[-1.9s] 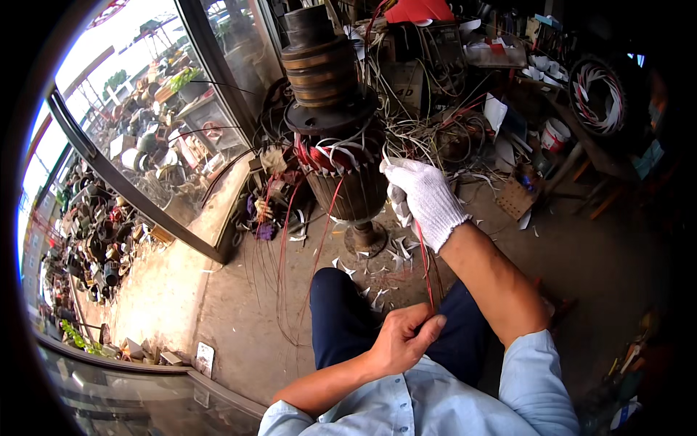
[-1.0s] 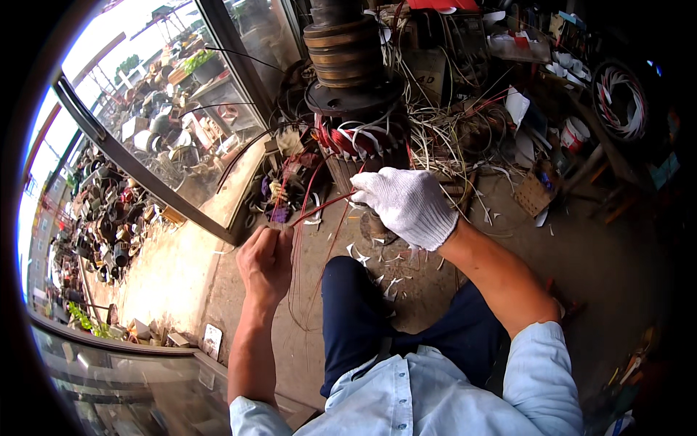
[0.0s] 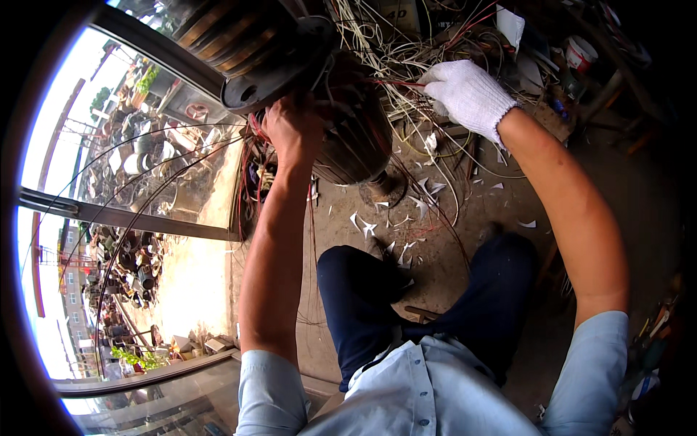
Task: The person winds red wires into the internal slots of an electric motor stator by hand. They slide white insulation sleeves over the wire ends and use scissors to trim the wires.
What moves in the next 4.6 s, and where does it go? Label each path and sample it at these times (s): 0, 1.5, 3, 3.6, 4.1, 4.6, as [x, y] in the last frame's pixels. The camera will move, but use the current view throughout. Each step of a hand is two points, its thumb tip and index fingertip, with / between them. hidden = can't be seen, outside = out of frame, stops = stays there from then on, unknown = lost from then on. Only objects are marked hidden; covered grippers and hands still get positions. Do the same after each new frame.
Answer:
red wire bundle with white sleeve: [390, 82] [385, 71] [338, 70] [334, 78] [312, 94] [266, 123]
left hand: [309, 93]/[305, 89] [341, 86]/[320, 73] [294, 109]/[290, 99] [306, 98]/[298, 94] [269, 126]/[264, 132] [215, 152]/[213, 159]
right hand: [432, 88]/[426, 84] [425, 74]/[419, 77] [373, 71]/[361, 72] [371, 79]/[366, 74] [380, 53]/[383, 50] [378, 108]/[374, 89]

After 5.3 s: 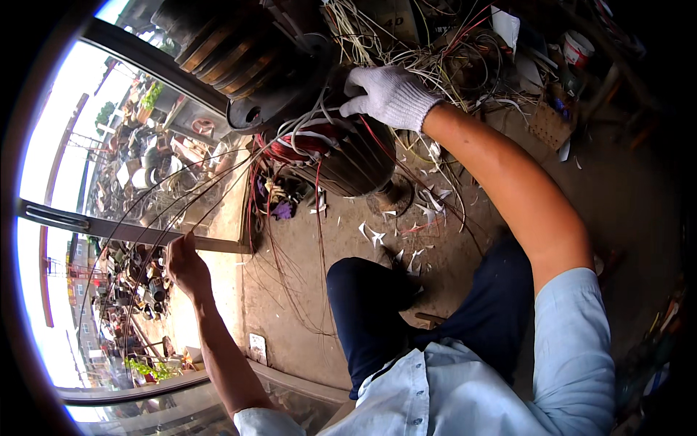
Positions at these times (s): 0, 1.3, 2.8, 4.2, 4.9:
red wire bundle with white sleeve: [256, 156] [257, 217] [282, 144] [266, 127] [271, 134]
left hand: [187, 235]/[187, 240] [231, 283]/[232, 289] [282, 142]/[289, 130] [253, 131]/[247, 122] [258, 104]/[251, 107]
right hand: [346, 109]/[356, 91] [351, 95]/[368, 81] [303, 190]/[303, 185] [297, 172]/[298, 169] [286, 174]/[293, 173]

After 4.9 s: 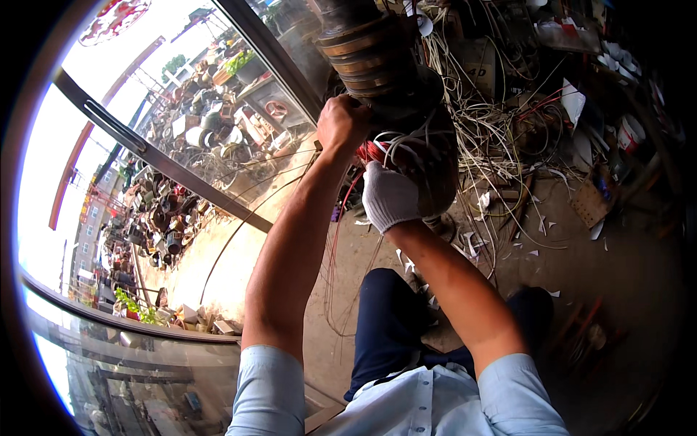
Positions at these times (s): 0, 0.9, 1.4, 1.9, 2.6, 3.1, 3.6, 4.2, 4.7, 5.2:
red wire bundle with white sleeve: [367, 136] [375, 135] [367, 126] [358, 117] [359, 90] [354, 82] [338, 84] [366, 76] [356, 76] [367, 98]
left hand: [365, 107]/[356, 107] [368, 103]/[365, 105] [359, 91]/[356, 93] [341, 78]/[339, 80] [320, 58]/[327, 60] [365, 145]/[344, 124] [365, 133]/[356, 128] [365, 144]/[347, 137] [367, 142]/[354, 135] [378, 141]/[369, 128]
right hand: [368, 175]/[373, 176] [360, 177]/[368, 166] [370, 174]/[371, 165] [345, 168]/[357, 161] [355, 133]/[362, 133] [376, 136]/[384, 130] [344, 92]/[349, 83] [360, 82]/[357, 77] [354, 84]/[350, 76] [357, 67]/[352, 63]

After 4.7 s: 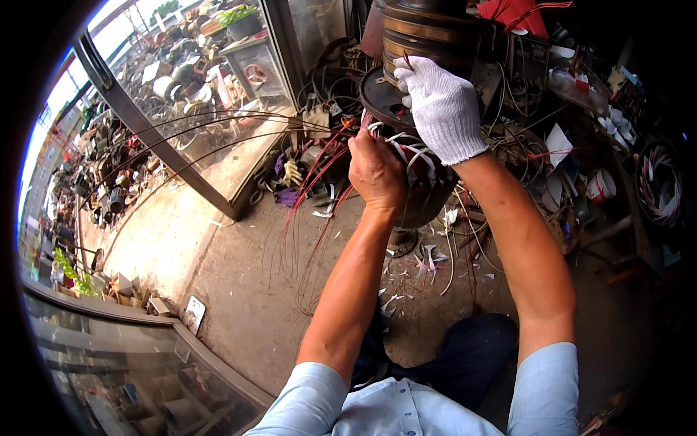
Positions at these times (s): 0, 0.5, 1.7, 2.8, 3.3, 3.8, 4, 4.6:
red wire bundle with white sleeve: [408, 65] [414, 95] [426, 83] [426, 83] [426, 83] [436, 88] stops
left hand: [379, 139]/[369, 127] [393, 142]/[388, 125] [439, 172]/[447, 147] [431, 159]/[421, 143] [435, 163]/[424, 135] [439, 166]/[428, 137] [437, 165]/[426, 137] [389, 157]/[393, 146]
right hand: [403, 73]/[400, 62] [416, 56]/[410, 50] [491, 118]/[499, 102] [459, 145]/[464, 146] [454, 125]/[457, 108] [445, 109]/[435, 93] [441, 107]/[449, 96] [409, 153]/[410, 125]

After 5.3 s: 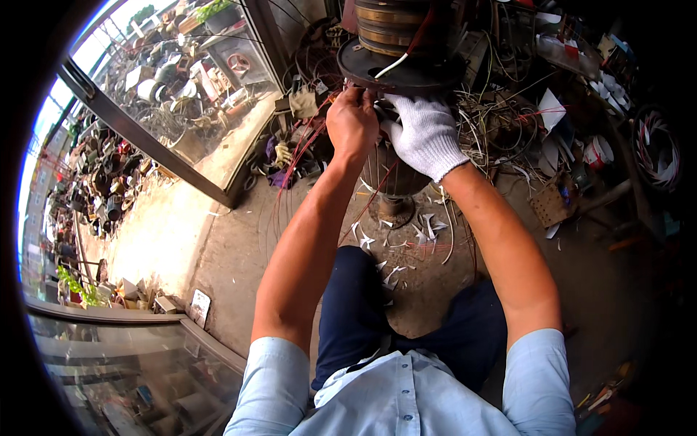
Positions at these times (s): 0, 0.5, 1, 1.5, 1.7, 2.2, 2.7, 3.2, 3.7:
red wire bundle with white sleeve: [408, 52] [408, 52] [408, 52] [408, 52] [408, 52] [408, 52] [408, 52] [313, 27] [340, 2]
left hand: [370, 92]/[366, 92] [368, 89]/[372, 96] [363, 84]/[373, 92] [369, 83]/[374, 85] [364, 96]/[361, 94] [377, 105]/[373, 99] [382, 94]/[372, 88] [364, 46]/[356, 55] [371, 48]/[367, 43]
right hand: [389, 122]/[390, 93] [383, 115]/[389, 105] [402, 115]/[409, 105] [432, 143]/[435, 130] [399, 124]/[404, 104] [393, 122]/[390, 106] [387, 118]/[392, 110] [380, 120]/[387, 109] [379, 120]/[386, 110]

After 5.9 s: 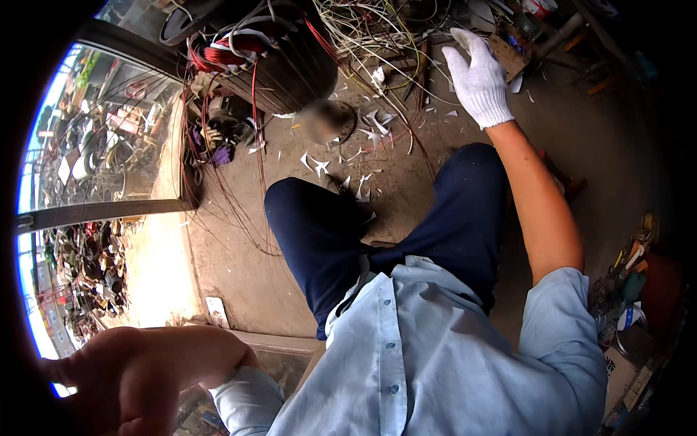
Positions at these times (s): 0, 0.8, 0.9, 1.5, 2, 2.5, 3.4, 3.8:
long white insulation sleeve: hidden [437, 98] [437, 98] [395, 92] [458, 79] [434, 112] [344, 91] [335, 87]
right hand: [443, 51]/[454, 35] [426, 142]/[430, 140] [415, 130]/[419, 127] [423, 123]/[424, 125] [482, 137]/[478, 137] [440, 162]/[428, 167] [470, 213]/[464, 198] [533, 202]/[539, 195]

